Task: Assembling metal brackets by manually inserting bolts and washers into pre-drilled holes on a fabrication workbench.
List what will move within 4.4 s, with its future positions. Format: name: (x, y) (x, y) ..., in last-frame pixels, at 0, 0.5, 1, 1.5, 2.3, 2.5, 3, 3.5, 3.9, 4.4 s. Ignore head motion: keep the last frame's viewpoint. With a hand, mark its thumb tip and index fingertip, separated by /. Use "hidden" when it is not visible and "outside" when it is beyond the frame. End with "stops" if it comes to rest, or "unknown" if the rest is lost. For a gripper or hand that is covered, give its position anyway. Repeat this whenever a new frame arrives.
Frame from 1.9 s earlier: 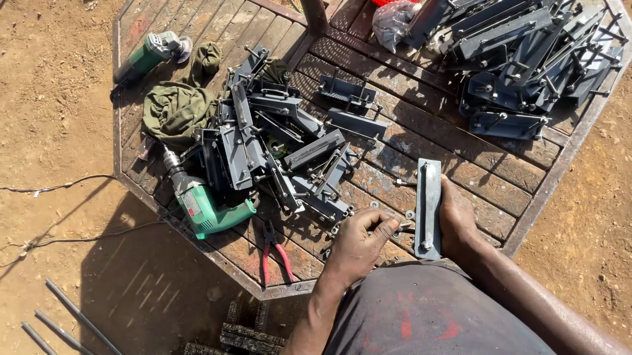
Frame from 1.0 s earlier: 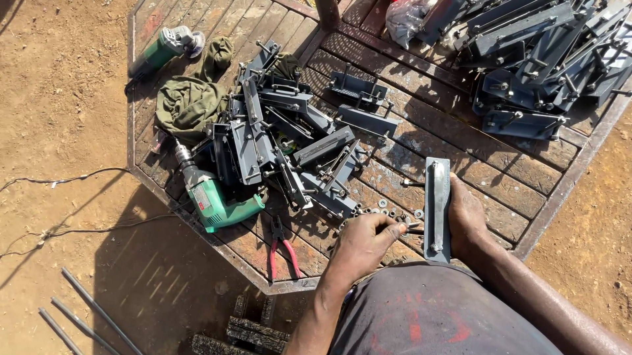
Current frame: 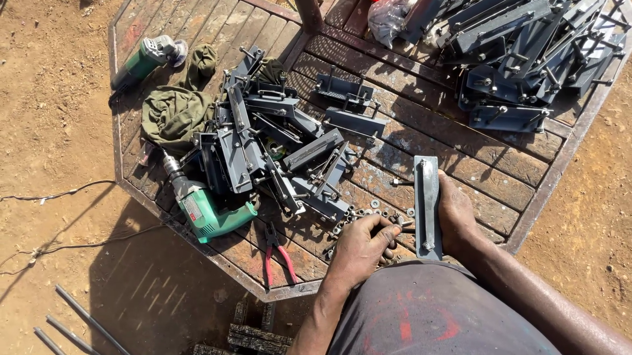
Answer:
gray steel angle bracket with bolts: (427, 207) (429, 206) (429, 207) (428, 208) (429, 210) (425, 211) (448, 228) (490, 189) (571, 91) (585, 48)
left hand: (396, 227)/(397, 232) (402, 240)/(400, 214) (394, 225)/(398, 226) (397, 232)/(393, 225) (391, 229)/(396, 219) (389, 226)/(395, 222) (342, 221)/(347, 216) (350, 234)/(356, 228) (370, 241)/(376, 236) (398, 246)/(402, 240)
right hand: (437, 172)/(435, 196) (431, 169)/(428, 194) (437, 174)/(423, 191) (439, 173)/(423, 192) (436, 175)/(434, 198) (437, 176)/(428, 196) (450, 206)/(449, 212) (499, 211)/(495, 171) (586, 87)/(579, 67) (619, 28)/(617, 17)

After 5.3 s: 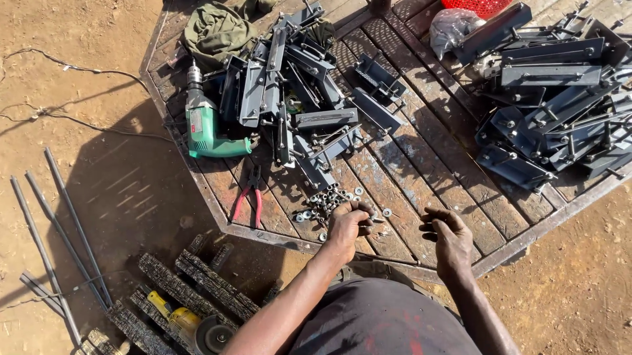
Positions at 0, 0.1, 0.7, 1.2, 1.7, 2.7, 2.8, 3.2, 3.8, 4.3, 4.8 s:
gray steel angle bracket with bolts: (253, 95) (253, 95) (253, 95) (253, 95) (251, 90) (250, 90) (248, 93) (251, 101) (213, 76) (407, 203) (433, 205)
left hand: (368, 215)/(371, 209) (364, 216)/(367, 209) (326, 199)/(328, 191) (312, 147)/(316, 141) (261, 122)/(251, 113) (238, 97)/(231, 91) (236, 100)/(232, 95) (234, 105)/(233, 92) (184, 80)/(188, 77) (379, 200)/(389, 195) (392, 207)/(409, 189)
right hand: (432, 219)/(428, 207) (434, 221)/(429, 207) (392, 230)/(385, 222) (399, 216)/(391, 212) (393, 175)/(386, 173) (398, 178)/(391, 173) (391, 182)/(383, 179) (386, 184)/(376, 180) (339, 168)/(333, 164) (425, 194)/(421, 190) (432, 207)/(437, 201)

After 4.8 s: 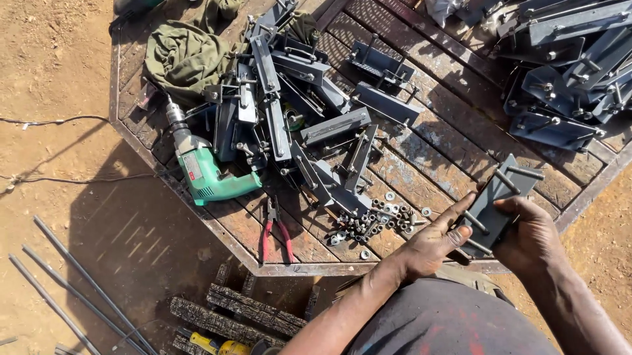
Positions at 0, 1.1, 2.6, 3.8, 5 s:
gray steel angle bracket with bolts: (499, 205) (478, 231) (459, 244) stops
left hand: (467, 229)/(473, 197) (386, 201)/(384, 200) (422, 214)/(421, 209) (423, 216)/(422, 206) (407, 196)/(419, 200)
right hand: (497, 206)/(500, 198) (469, 211)/(478, 208) (447, 215)/(444, 209) stops

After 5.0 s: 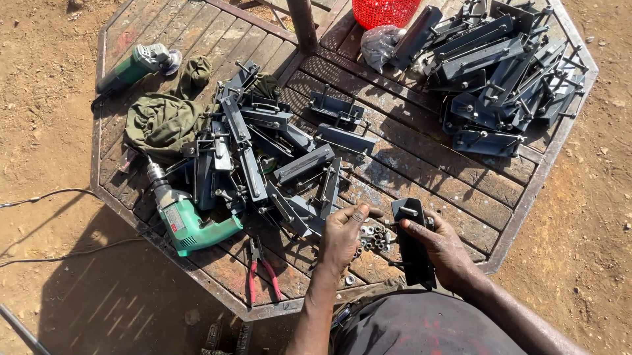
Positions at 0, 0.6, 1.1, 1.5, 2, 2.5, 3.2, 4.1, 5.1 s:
gray steel angle bracket with bolts: (414, 243) (412, 242) (417, 228) (411, 227) stops
left hand: (365, 210)/(377, 213) (369, 213)/(384, 223) (378, 247)/(385, 242) (393, 254)/(385, 248) (380, 245)/(375, 245) (385, 246)/(383, 249) (384, 247)/(385, 239) (387, 246)/(384, 242) (386, 244)/(385, 250)
right hand: (404, 222)/(402, 215) (402, 221)/(399, 214) (412, 202)/(412, 205) (405, 201)/(404, 202) (405, 202)/(406, 204) (400, 207)/(404, 208) (404, 204)/(403, 206) (401, 203)/(407, 204) (399, 206)/(405, 205)

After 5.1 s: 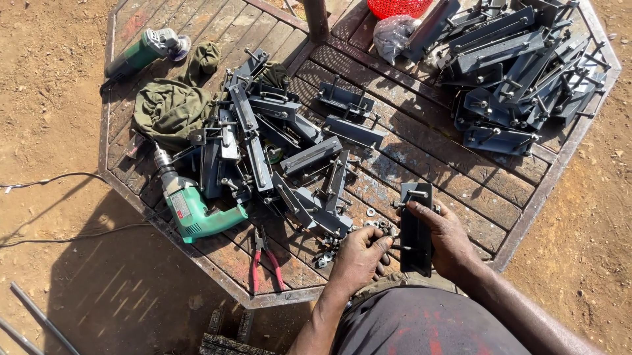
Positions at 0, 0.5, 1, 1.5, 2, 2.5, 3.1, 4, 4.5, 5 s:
gray steel angle bracket with bolts: (416, 228) (416, 228) (417, 224) (419, 227) (422, 226) (420, 224) (437, 219) (439, 197) (433, 218) (433, 234)
left hand: (390, 239)/(388, 245) (393, 242)/(388, 247) (390, 246)/(397, 239) (391, 249)/(397, 243) (385, 243)/(400, 237) (373, 245)/(402, 239) (360, 212)/(369, 202) (368, 223)/(375, 221) (373, 227)/(378, 223) (385, 224)/(385, 220)
right hand: (405, 202)/(410, 201) (411, 202)/(409, 203) (413, 199)/(414, 200) (408, 198)/(414, 202) (409, 199)/(415, 199) (409, 197)/(415, 197) (435, 194)/(439, 200) (436, 179)/(442, 175) (427, 197)/(434, 195) (418, 211)/(427, 211)

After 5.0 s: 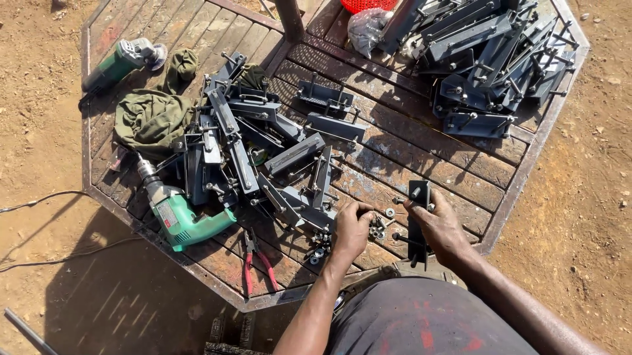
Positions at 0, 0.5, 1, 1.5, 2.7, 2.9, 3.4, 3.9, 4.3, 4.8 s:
gray steel angle bracket with bolts: (419, 223) (416, 225) (404, 223) (400, 219) (401, 221) (398, 221) (401, 218) (396, 222) (397, 222) (399, 212)
left hand: (374, 217)/(374, 213) (403, 206)/(398, 202) (398, 198)/(392, 195) (392, 189)/(389, 185) (374, 190)/(388, 179) (381, 195)/(385, 189) (389, 193)/(392, 189) (381, 205)/(386, 200) (379, 204)/(385, 192) (396, 200)/(395, 173)
right hand: (402, 201)/(412, 200) (403, 208)/(408, 197) (390, 208)/(400, 192) (390, 201)/(396, 195) (387, 207)/(394, 202) (389, 206)/(395, 200) (394, 206)/(400, 200) (388, 215)/(395, 203) stops

